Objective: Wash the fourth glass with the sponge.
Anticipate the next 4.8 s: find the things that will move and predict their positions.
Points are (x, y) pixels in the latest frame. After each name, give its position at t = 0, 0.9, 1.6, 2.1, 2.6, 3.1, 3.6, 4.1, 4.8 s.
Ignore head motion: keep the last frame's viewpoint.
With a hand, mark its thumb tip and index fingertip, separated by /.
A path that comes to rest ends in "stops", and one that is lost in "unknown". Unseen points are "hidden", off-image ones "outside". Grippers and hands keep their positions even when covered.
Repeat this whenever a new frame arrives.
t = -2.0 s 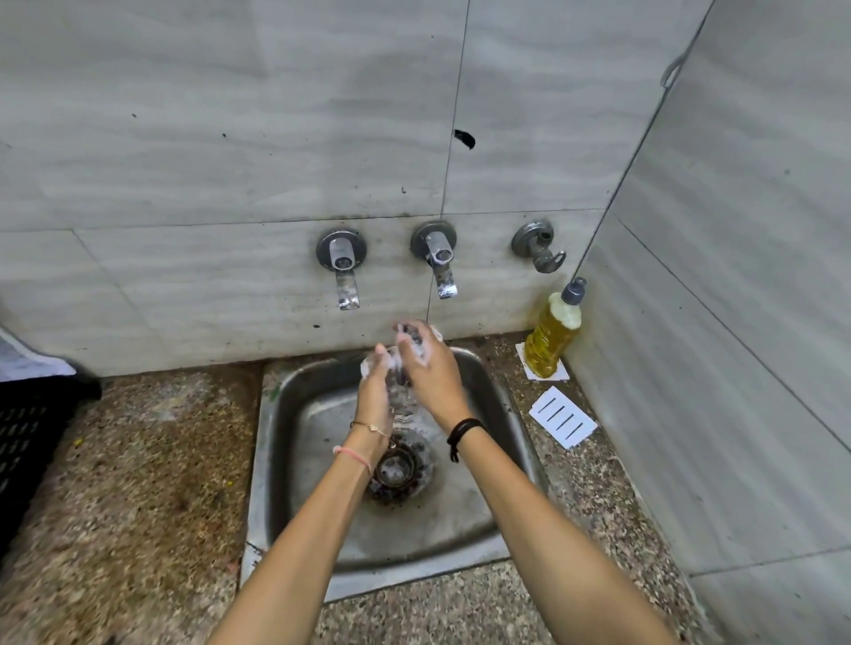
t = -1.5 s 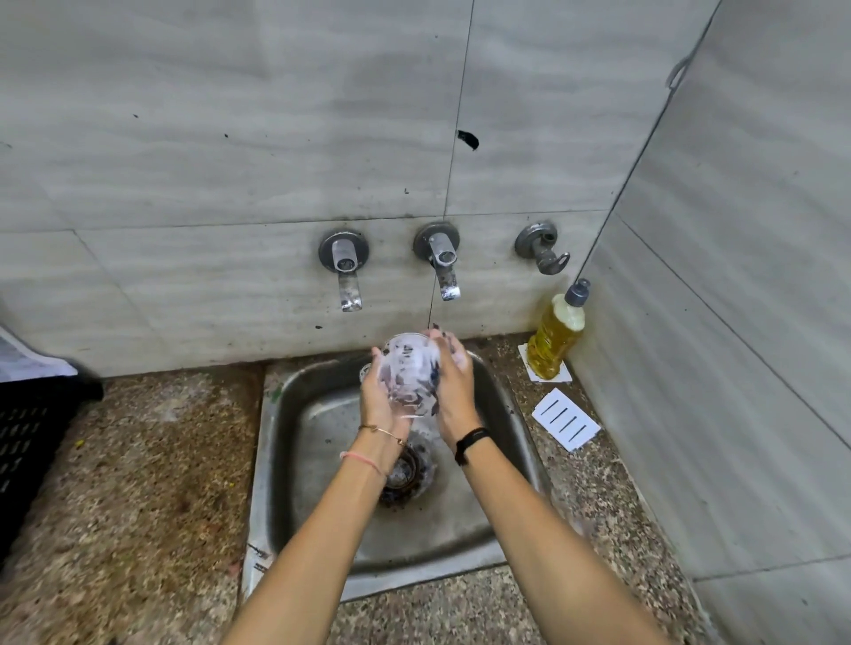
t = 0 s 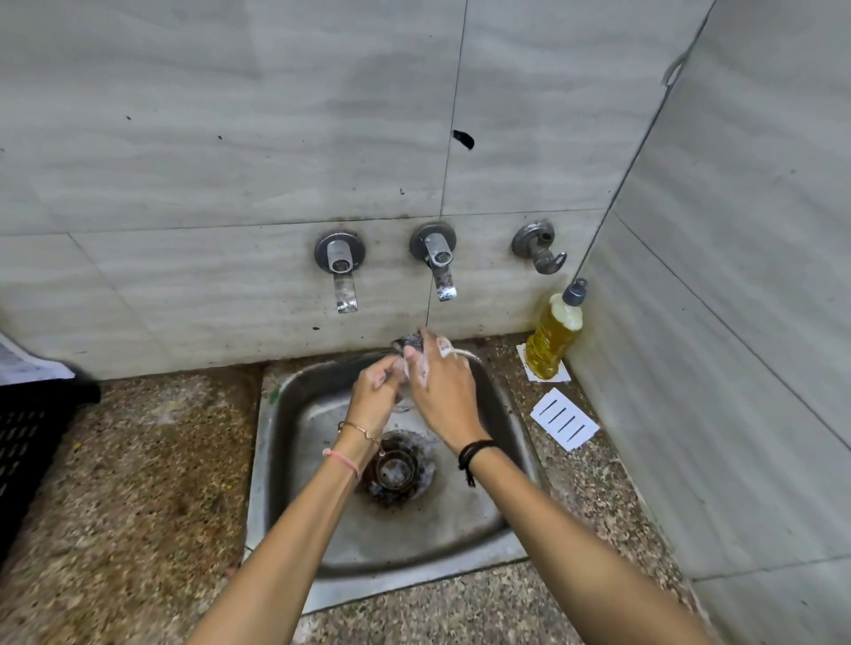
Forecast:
clear glass cup with handle: (400, 364) (420, 380) (436, 360) (421, 371) (438, 365) (398, 366) (394, 361) (399, 384) (404, 353)
dark scouring sponge: (410, 346) (433, 338) (459, 385) (425, 331) (457, 385) (414, 342) (414, 362) (418, 370) (443, 323)
left hand: (413, 357)/(423, 366) (419, 377)/(429, 363) (425, 365)/(432, 353) (413, 366)/(427, 369) (423, 361)/(430, 345) (400, 361)/(407, 355) (392, 356)/(403, 348) (396, 370)/(409, 362) (394, 350)/(397, 337)
right hand: (409, 347)/(419, 336) (435, 335)/(426, 363) (437, 329)/(430, 356) (431, 337)/(424, 339) (436, 341)/(420, 357) (409, 351)/(407, 325) (405, 376)/(393, 348) (404, 366)/(412, 343) (437, 313)/(428, 328)

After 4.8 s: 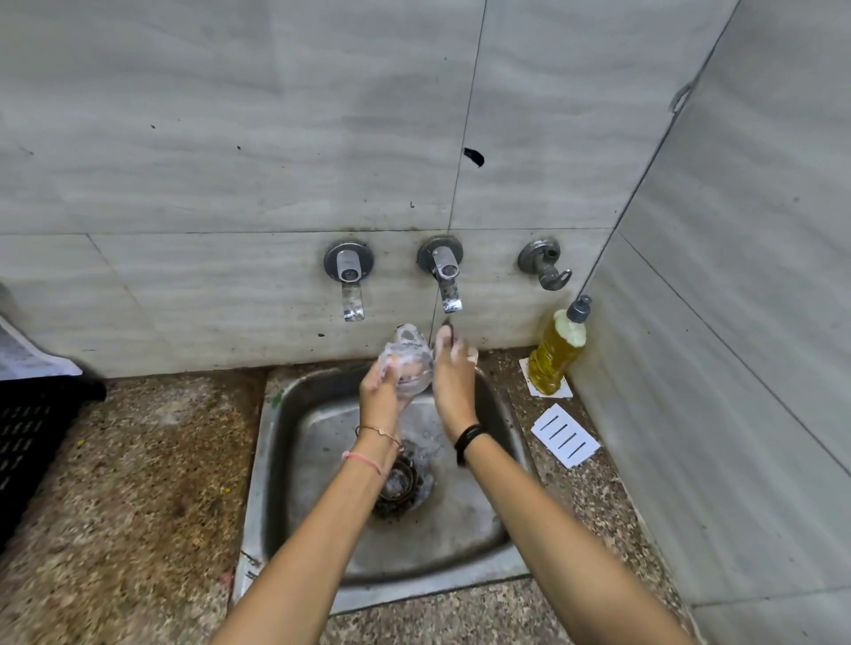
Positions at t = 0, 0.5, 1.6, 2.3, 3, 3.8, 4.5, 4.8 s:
clear glass cup with handle: (407, 363) (397, 371) (433, 380) (422, 381) (407, 369) (407, 378) (396, 405) (413, 403)
dark scouring sponge: (447, 335) (446, 372) (465, 376) (437, 360) (426, 342) (437, 368) (435, 417) (457, 394)
left hand: (397, 360)/(401, 347) (383, 374)/(395, 367) (418, 371)/(437, 369) (417, 357)/(427, 365) (410, 336)/(439, 366) (402, 343)/(442, 373) (384, 401)/(390, 408) (398, 389)/(412, 394)
right hand: (442, 324)/(432, 339) (439, 366)/(436, 358) (442, 349)/(435, 356) (423, 332)/(432, 370) (429, 315)/(435, 331) (437, 337)/(424, 338) (407, 434)/(403, 409) (432, 388)/(434, 379)

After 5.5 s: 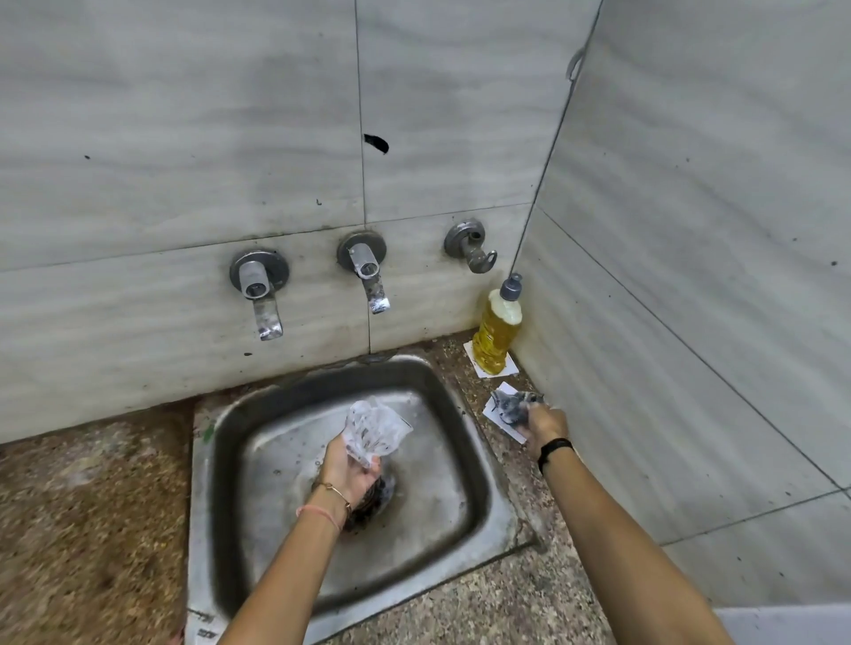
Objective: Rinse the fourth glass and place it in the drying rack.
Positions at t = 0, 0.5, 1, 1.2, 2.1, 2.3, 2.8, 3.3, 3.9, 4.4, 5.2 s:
clear glass cup with handle: (374, 431) (378, 423) (384, 395) (379, 377) (381, 359) (339, 358) (355, 352) stops
left hand: (359, 423)/(377, 423) (367, 418)/(385, 423) (370, 384)/(398, 387) (368, 363)/(395, 365) (356, 336)/(378, 358) (335, 333)/(336, 357) (349, 336)/(375, 341) (346, 324)/(375, 331) (330, 311)/(381, 328) (337, 303)/(370, 318) (334, 316)/(377, 328)
right hand: (522, 408)/(524, 401) (538, 397)/(552, 385) (385, 295)/(391, 286) (343, 275)/(375, 264) (383, 318)/(382, 319) (348, 312)/(350, 340) (346, 339)/(348, 336) (350, 308)/(368, 337) (347, 301)/(360, 326) (342, 303)/(356, 332) (342, 312)/(344, 330)

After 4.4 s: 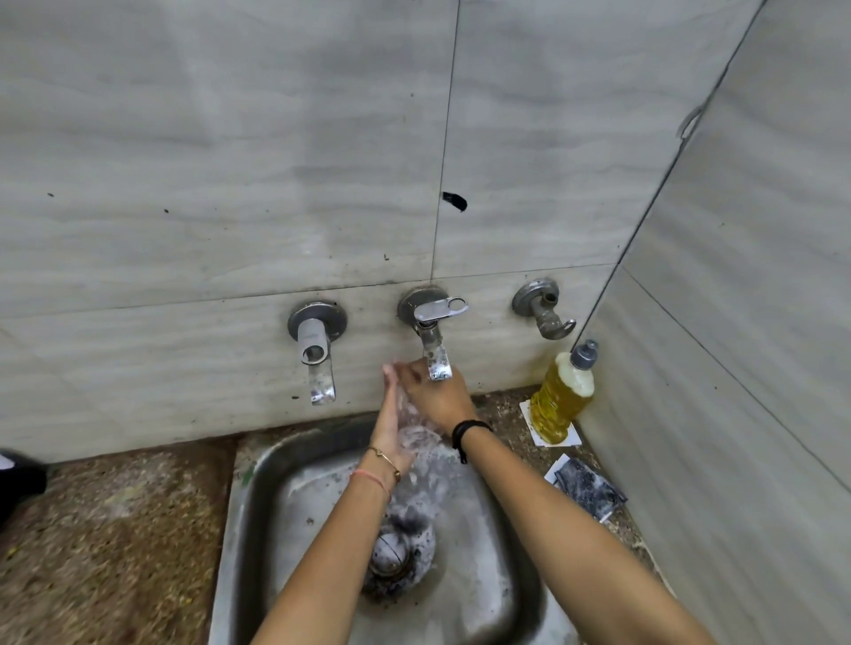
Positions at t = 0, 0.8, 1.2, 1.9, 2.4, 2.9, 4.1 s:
clear glass cup with handle: (410, 419) (409, 417) (425, 405) (415, 411) (433, 414) (455, 415) (390, 425)
left hand: (392, 359)/(424, 374) (387, 373)/(432, 389) (412, 378)/(442, 392) (403, 415)/(400, 391) (392, 399)/(405, 403) (423, 383)/(442, 395) (381, 399)/(406, 411)
right hand: (398, 361)/(410, 392) (397, 371)/(397, 391) (442, 362)/(434, 386) (437, 387)/(423, 396) (452, 381)/(427, 398) (472, 391)/(446, 401) (389, 408)/(394, 413)

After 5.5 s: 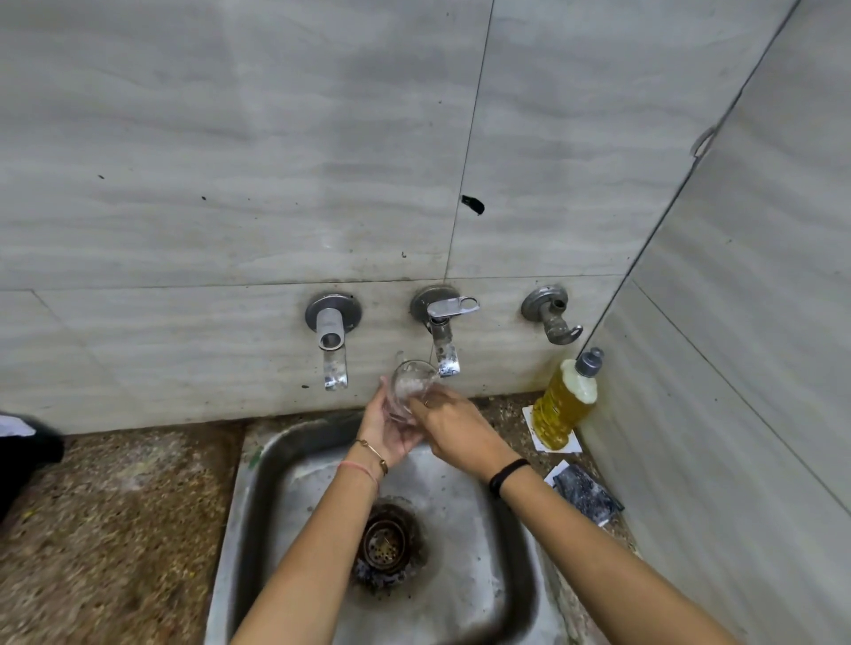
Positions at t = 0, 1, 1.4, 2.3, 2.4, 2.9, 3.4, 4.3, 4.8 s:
clear glass cup with handle: (411, 392) (409, 401) (407, 398) (398, 430) (399, 420) (410, 396) (408, 405) (408, 396) (408, 408)
left hand: (391, 380)/(418, 394) (395, 380)/(419, 389) (392, 379)/(429, 388) (401, 402)/(433, 410) (390, 399)/(422, 412) (392, 380)/(406, 389) (397, 380)/(418, 391) (381, 397)/(396, 396) (383, 401)/(407, 401)
right hand: (428, 422)/(408, 401) (414, 436)/(389, 392) (399, 437)/(390, 397) (397, 386)/(395, 416) (401, 383)/(396, 401) (408, 414)/(396, 394) (418, 435)/(398, 412) (423, 428)/(399, 405) (412, 437)/(393, 412)

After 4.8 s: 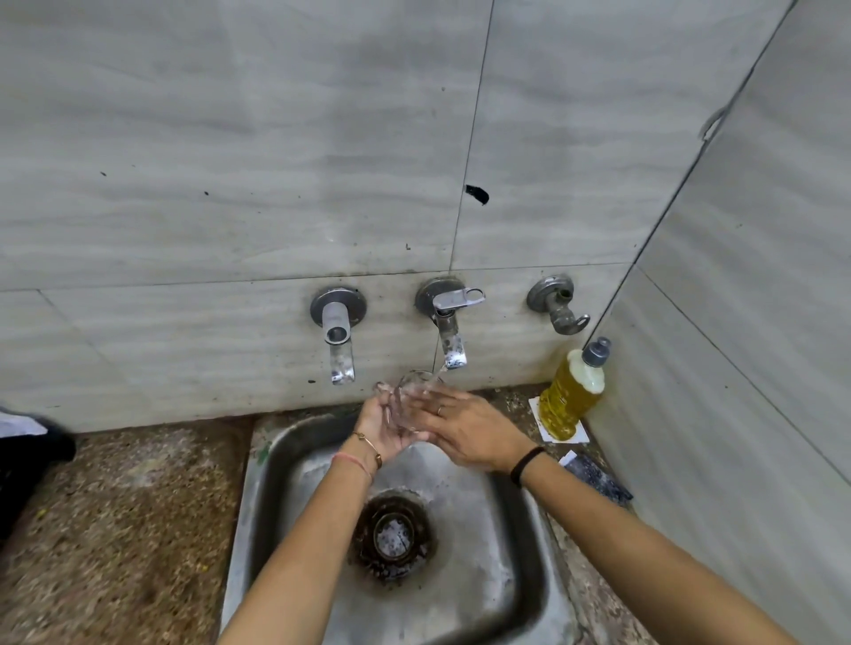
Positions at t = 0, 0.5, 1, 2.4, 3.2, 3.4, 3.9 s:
clear glass cup with handle: (415, 400) (416, 387) (418, 385) (419, 408) (454, 404) (456, 403) (432, 410)
left hand: (390, 394)/(414, 394) (390, 388)/(413, 390) (405, 366)/(429, 380) (405, 365)/(439, 375) (418, 385)/(432, 398) (420, 392)/(430, 400) (406, 397)/(414, 406)
right hand: (420, 430)/(401, 405) (407, 416)/(400, 394) (425, 411)/(409, 394) (414, 358)/(416, 386) (471, 366)/(456, 391) (470, 369)/(462, 399) (436, 374)/(431, 397)

